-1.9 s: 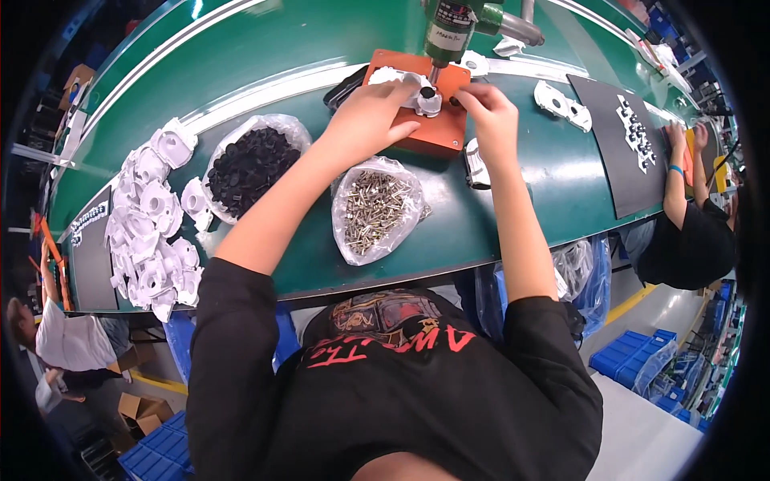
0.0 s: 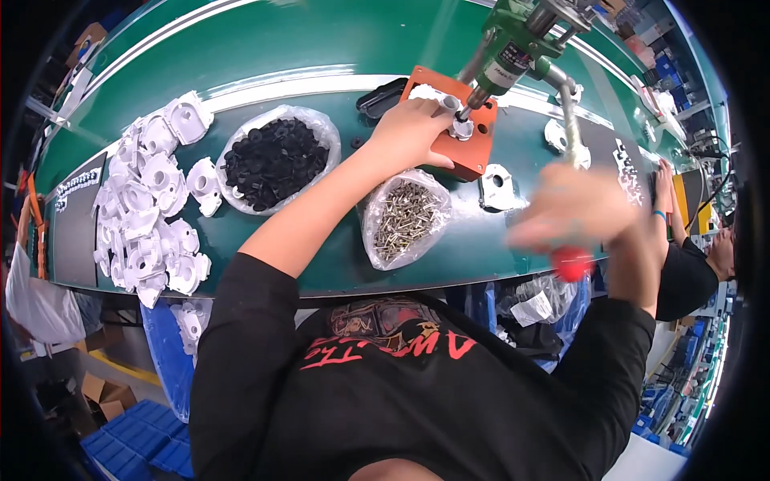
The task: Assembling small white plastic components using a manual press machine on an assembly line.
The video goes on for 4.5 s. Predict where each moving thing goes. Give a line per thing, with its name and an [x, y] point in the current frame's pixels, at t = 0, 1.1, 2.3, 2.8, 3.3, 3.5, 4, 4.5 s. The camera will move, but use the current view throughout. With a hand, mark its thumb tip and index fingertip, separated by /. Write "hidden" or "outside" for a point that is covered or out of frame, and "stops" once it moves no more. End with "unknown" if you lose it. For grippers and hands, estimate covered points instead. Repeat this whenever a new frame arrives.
press lever with red knob: [570, 144] [594, 59] stops
white plastic assembly with black cap: [445, 111] [395, 53] [362, 23] stops
white plastic cover: [497, 189] [503, 192] [449, 236] [420, 253] [423, 211] [432, 170] hidden hidden
white plastic housing: [205, 185] [205, 185] [310, 182] [393, 239] [411, 208] [419, 167] [476, 107] [465, 114]
left hand: [440, 160]/[440, 121] [412, 63]/[385, 45] [279, 161]/[292, 153] [396, 229]/[394, 196] [410, 244]/[399, 216] [400, 193]/[389, 177] [452, 114]/[461, 111] [453, 125]/[454, 113]
right hand: [502, 225]/[508, 201] [503, 195]/[518, 178] [421, 267]/[461, 186] [387, 274]/[428, 187] [423, 216]/[433, 166] [450, 207]/[454, 165] [406, 223]/[409, 209] [415, 226]/[418, 217]

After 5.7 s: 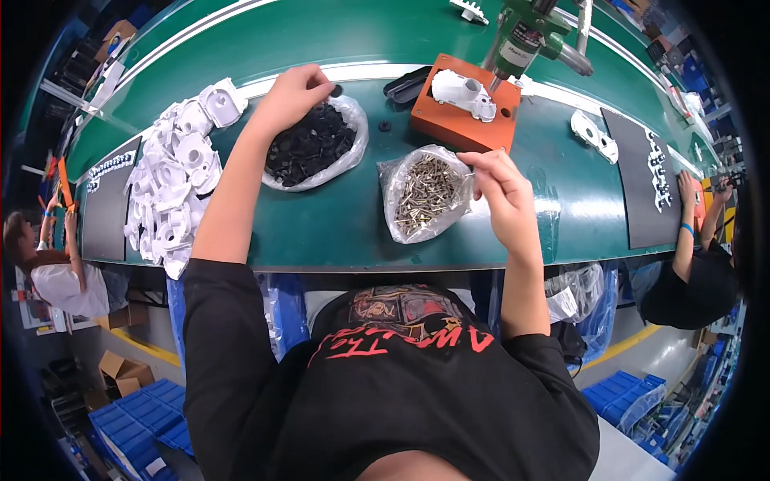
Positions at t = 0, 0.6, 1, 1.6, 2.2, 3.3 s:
small black round cap: [336, 90] [428, 92] [480, 98] stops
small metal pin: [469, 173] [480, 224] [479, 224] [484, 156] [484, 94] hidden
left hand: [330, 87]/[323, 91] [478, 78]/[473, 75] [476, 88]/[472, 82] [463, 101]/[463, 81] [460, 142]/[467, 100] [462, 140]/[467, 103]
right hand: [478, 174]/[465, 163] [487, 221]/[482, 215] [490, 224]/[477, 217] [525, 175]/[523, 162] [489, 97]/[490, 93] unknown

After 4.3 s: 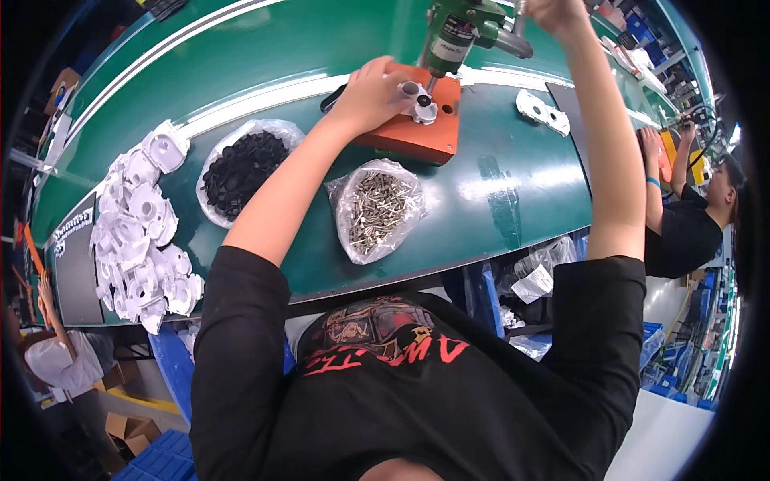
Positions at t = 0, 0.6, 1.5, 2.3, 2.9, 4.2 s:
white plastic housing: [414, 100] [354, 43] [290, 24] stops
white plastic cover: [531, 107] [508, 152] [479, 239] [326, 235] [319, 261] hidden
white plastic housing: [166, 146] [166, 146] [176, 138] [271, 191] [306, 232] [420, 91]
left hand: [412, 103]/[403, 76] [350, 53]/[333, 38] [163, 133]/[155, 119] [225, 168]/[242, 161] [291, 230]/[308, 228] [402, 101]/[407, 95]
right hand: outside [515, 160]/[523, 142] [505, 219]/[497, 196] [388, 193]/[364, 163] [378, 207]/[359, 173] [396, 225]/[394, 211]

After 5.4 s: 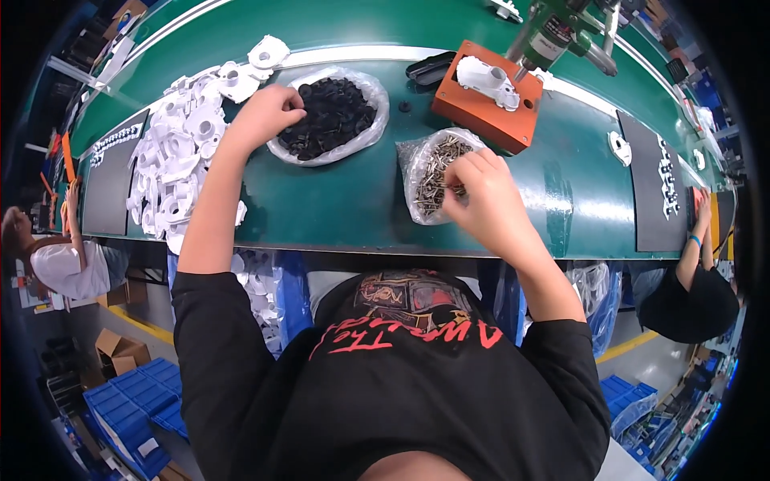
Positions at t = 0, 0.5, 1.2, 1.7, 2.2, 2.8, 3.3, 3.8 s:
small black round cap: hidden [310, 89] [434, 82] [501, 89] [509, 89] stops
small metal pin: hidden [432, 185] [515, 185] [516, 177] [527, 111] [509, 86] [511, 89] hidden
left hand: [300, 111]/[295, 107] [308, 94]/[296, 91] [502, 56]/[496, 56] [501, 83]/[505, 73] [492, 93]/[479, 73] [488, 131]/[487, 82] [491, 132]/[492, 82] [490, 131]/[493, 89]
right hand: [454, 189]/[456, 183] [448, 188]/[446, 179] [522, 190]/[523, 182] [523, 180]/[525, 173] [531, 113]/[531, 110] [514, 86]/[516, 86] [518, 98]/[514, 87] [602, 63]/[590, 58]

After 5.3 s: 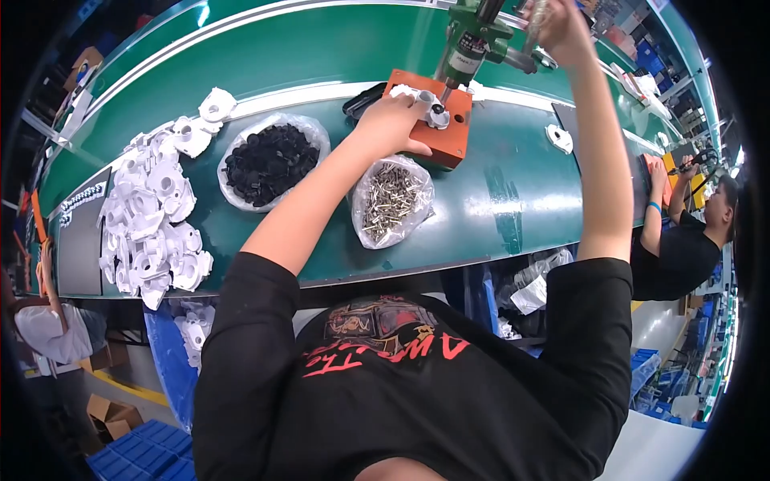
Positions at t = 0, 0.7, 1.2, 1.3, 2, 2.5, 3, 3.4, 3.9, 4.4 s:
white plastic housing: [422, 105] [433, 99] [309, 58] stops
white plastic cover: [558, 138] [529, 151] [490, 180] [487, 188] [488, 205] [499, 169] [332, 222] [324, 223] [338, 188] hidden
white plastic housing: [217, 105] [217, 105] [217, 105] [217, 105] [221, 104] [281, 169] [318, 203] [316, 207] [327, 164] [299, 175]
left hand: [423, 146]/[423, 106] [431, 104]/[420, 77] [300, 58]/[279, 49] [268, 65]/[247, 55] [208, 97]/[223, 90] [251, 174]/[269, 150] [317, 204]/[327, 182] [302, 205]/[311, 194] [323, 219]/[318, 185] [290, 197]/[280, 188]
right hand: outside [515, 165]/[527, 152] [483, 185]/[498, 163] [481, 193]/[501, 165] [473, 224]/[497, 178] [540, 172]/[499, 131] [335, 260]/[328, 202] [329, 252]/[333, 189] [347, 232]/[353, 145] [398, 192]/[395, 183]

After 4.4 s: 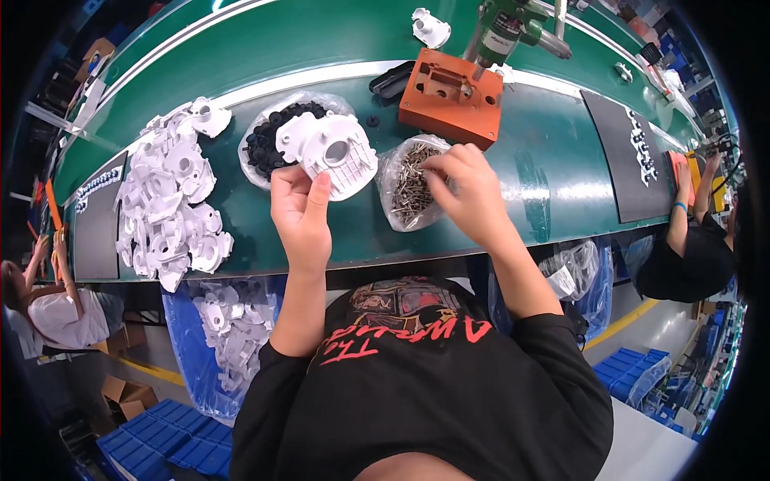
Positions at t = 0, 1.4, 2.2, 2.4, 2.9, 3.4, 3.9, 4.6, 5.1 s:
white plastic housing: [330, 150] [454, 86] [448, 84] stops
small black round cap: hidden hidden hidden hidden hidden [264, 119] hidden hidden [464, 90]
small metal pin: hidden hidden hidden hidden hidden [423, 165] [449, 160] [492, 169] [487, 173]
left hand: [320, 173]/[309, 164] [429, 91]/[434, 86] [411, 108]/[411, 95] [302, 121]/[297, 107] [266, 138]/[261, 126] [269, 117]/[265, 112] [331, 57]/[326, 58] [470, 62]/[460, 59] [467, 82]/[465, 78]
right hand: [431, 172]/[429, 163] [406, 173]/[412, 166] [412, 173]/[414, 161] [413, 174]/[414, 161] [416, 175]/[421, 168] [429, 169]/[436, 162] [456, 162]/[455, 151] [498, 172]/[497, 164] [494, 174]/[492, 166]

